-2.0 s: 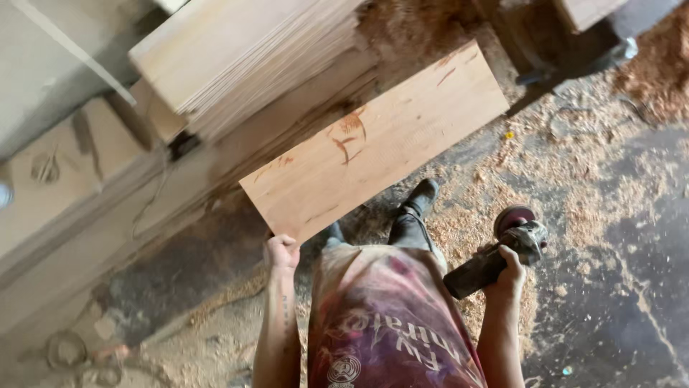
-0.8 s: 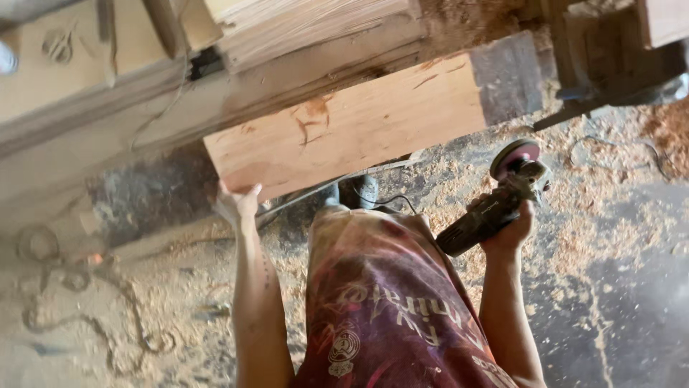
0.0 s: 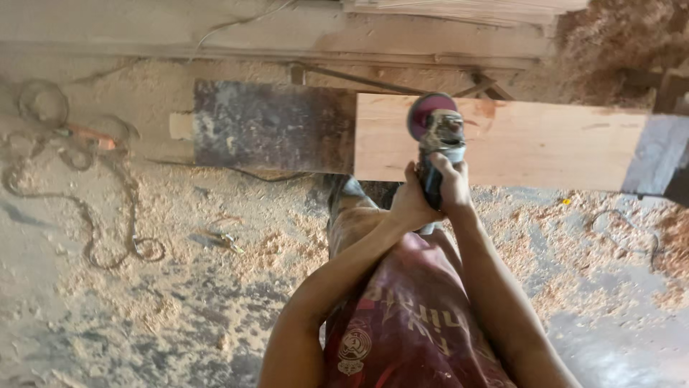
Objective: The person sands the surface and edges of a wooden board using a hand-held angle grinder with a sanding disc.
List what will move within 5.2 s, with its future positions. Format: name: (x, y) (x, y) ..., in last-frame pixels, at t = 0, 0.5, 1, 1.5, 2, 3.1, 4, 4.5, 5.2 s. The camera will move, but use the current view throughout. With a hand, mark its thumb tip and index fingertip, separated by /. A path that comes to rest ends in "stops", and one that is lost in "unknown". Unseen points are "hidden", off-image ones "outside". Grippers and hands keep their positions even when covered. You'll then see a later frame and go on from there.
angle grinder with sanding disc: (438, 147) (400, 152) (446, 160) (499, 162) (422, 140) (459, 153) (501, 149) (413, 131) (420, 147)
left hand: (446, 213)/(411, 160) (438, 208)/(401, 166) (469, 222)/(438, 182) (493, 231)/(472, 184) (434, 204)/(401, 155) (474, 217)/(445, 171) (495, 217)/(473, 164) (431, 195)/(400, 148) (447, 206)/(412, 159)
right hand: (436, 158)/(429, 149) (391, 164)/(399, 148) (438, 170)/(442, 165) (497, 167)/(489, 166) (414, 148)/(412, 143) (454, 160)/(450, 155) (496, 152)/(487, 152) (406, 138)/(405, 133) (411, 154)/(416, 147)

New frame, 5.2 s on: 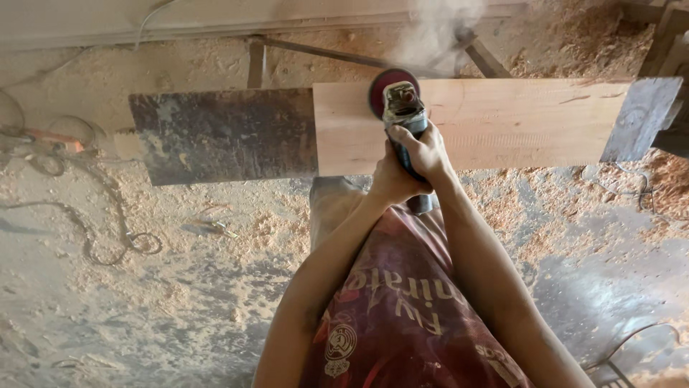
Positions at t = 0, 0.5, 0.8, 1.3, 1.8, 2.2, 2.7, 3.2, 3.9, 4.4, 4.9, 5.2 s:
angle grinder with sanding disc: (405, 122) (464, 123) (514, 126) (531, 124) (368, 115) (408, 127) (475, 145) (512, 141) (356, 120) (443, 137) (466, 139) (378, 124)
left hand: (434, 187)/(396, 135) (481, 191)/(448, 140) (516, 198)/(491, 144) (509, 195)/(495, 138) (402, 181)/(366, 126) (436, 198)/(403, 146) (481, 215)/(454, 159) (494, 211)/(481, 157) (396, 182)/(359, 131) (456, 207)/(425, 151) (457, 210)/(439, 153) (407, 191)/(379, 137)
right hand: (395, 132)/(401, 122) (458, 128)/(455, 124) (509, 130)/(501, 128) (528, 125)/(519, 121) (358, 128)/(370, 116) (404, 145)/(406, 129) (471, 154)/(465, 148) (511, 146)/(503, 140) (351, 134)/(364, 121) (438, 147)/(435, 138) (459, 145)/(452, 141) (372, 142)/(381, 124)

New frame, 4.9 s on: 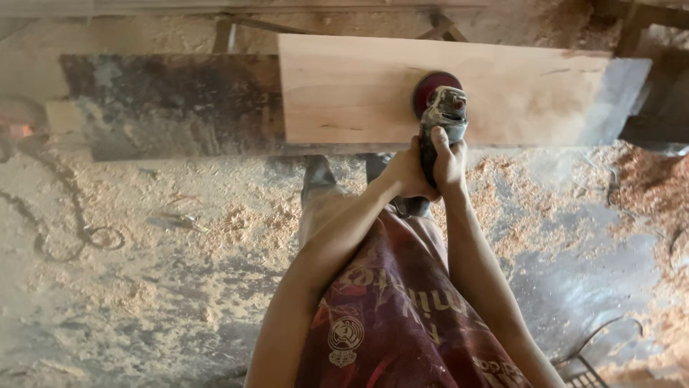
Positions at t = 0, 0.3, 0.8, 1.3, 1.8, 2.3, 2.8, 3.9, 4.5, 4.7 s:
angle grinder with sanding disc: (442, 125) (354, 110) (411, 112) (468, 112) (434, 103) (451, 104) (320, 108) (353, 122) (358, 119) (384, 119)
left hand: (436, 197)/(416, 140) (386, 179)/(355, 123) (433, 181)/(405, 129) (460, 185)/(441, 129) (457, 176)/(428, 115) (442, 181)/(425, 126) (364, 176)/(329, 120) (380, 189)/(349, 134) (388, 187)/(355, 132) (399, 190)/(368, 134)
right hand: (436, 130)/(429, 128) (348, 127)/(357, 111) (406, 123)/(408, 113) (464, 116)/(455, 116) (431, 114)/(435, 101) (446, 110)/(440, 107) (314, 125)/(330, 106) (346, 137)/(351, 120) (351, 132)/(352, 120) (378, 128)/(376, 121)

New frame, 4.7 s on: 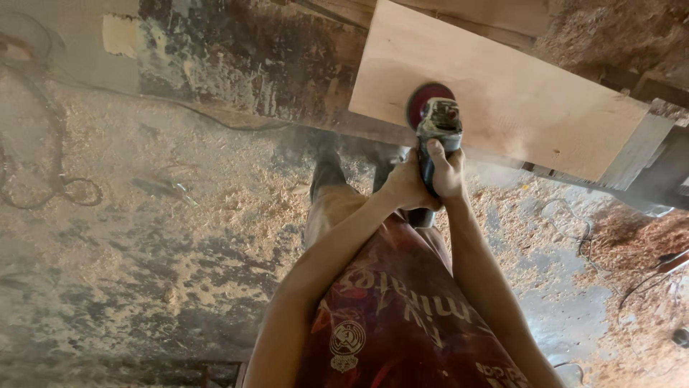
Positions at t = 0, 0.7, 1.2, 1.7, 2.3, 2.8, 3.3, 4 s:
angle grinder with sanding disc: (438, 136) (416, 139) (461, 157) (477, 158) (402, 149) (410, 153) (458, 166) (547, 199)
left hand: (440, 207)/(416, 147) (433, 207)/(407, 148) (460, 225)/(438, 167) (464, 226)/(449, 167) (427, 212)/(407, 165) (425, 216)/(415, 176) (460, 225)/(451, 169) (496, 102)/(497, 95)
right hand: (432, 143)/(428, 136) (408, 153)/(413, 137) (455, 167)/(455, 158) (473, 167)/(466, 161) (398, 168)/(412, 148) (410, 176)/(419, 162) (453, 177)/(462, 164) (532, 199)/(535, 190)

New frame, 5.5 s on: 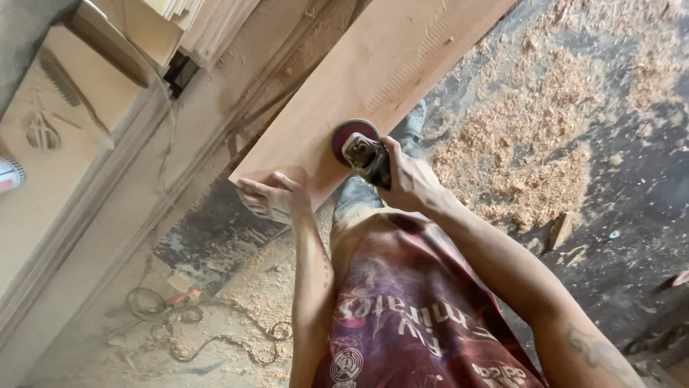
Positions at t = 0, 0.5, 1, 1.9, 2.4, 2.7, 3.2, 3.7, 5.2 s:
light wooden board: (366, 84) (384, 90) (381, 92) (382, 78) (381, 77) (384, 80) (381, 84) (391, 89) (397, 78)
angle grinder with sanding disc: (368, 158) (461, 98) (525, 50) (488, 87) (541, 55) (493, 79) (500, 82) (508, 40) outside
left hand: (273, 171)/(236, 181) (280, 174)/(239, 184) (278, 183)/(237, 192) (270, 183)/(234, 191) (271, 182)/(233, 190) (271, 178)/(234, 185) (269, 177)/(231, 186) (276, 178)/(237, 185) (288, 172)/(250, 182)
right hand: (385, 175)/(388, 133) (463, 129)/(487, 85) (516, 81)/(555, 38) (485, 116)/(517, 81) (526, 84)/(575, 48) (482, 110)/(519, 80) (500, 116)/(535, 76) (496, 60)/(538, 27) (535, 21)/outside

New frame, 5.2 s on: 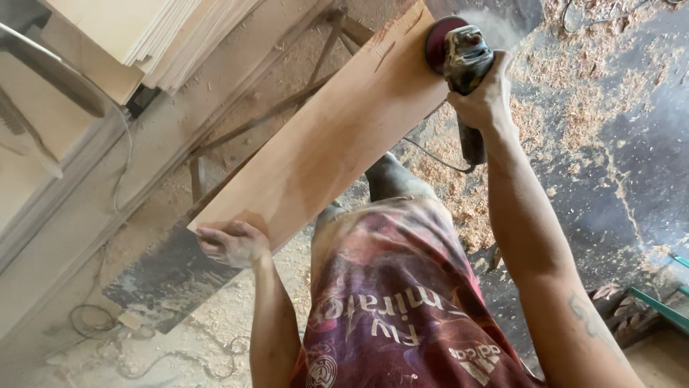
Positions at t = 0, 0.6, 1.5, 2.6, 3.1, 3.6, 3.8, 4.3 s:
angle grinder with sanding disc: (465, 65) (339, 138) (448, 37) (435, 29) (386, 42) (385, 64) (421, 29) outside
right hand: (458, 90)/(489, 56) (356, 165)/(365, 132) (442, 69)/(477, 28) (430, 63)/(467, 10) (392, 77)/(414, 34) (403, 97)/(411, 39) (429, 70)/(452, 5) (432, 28)/outside

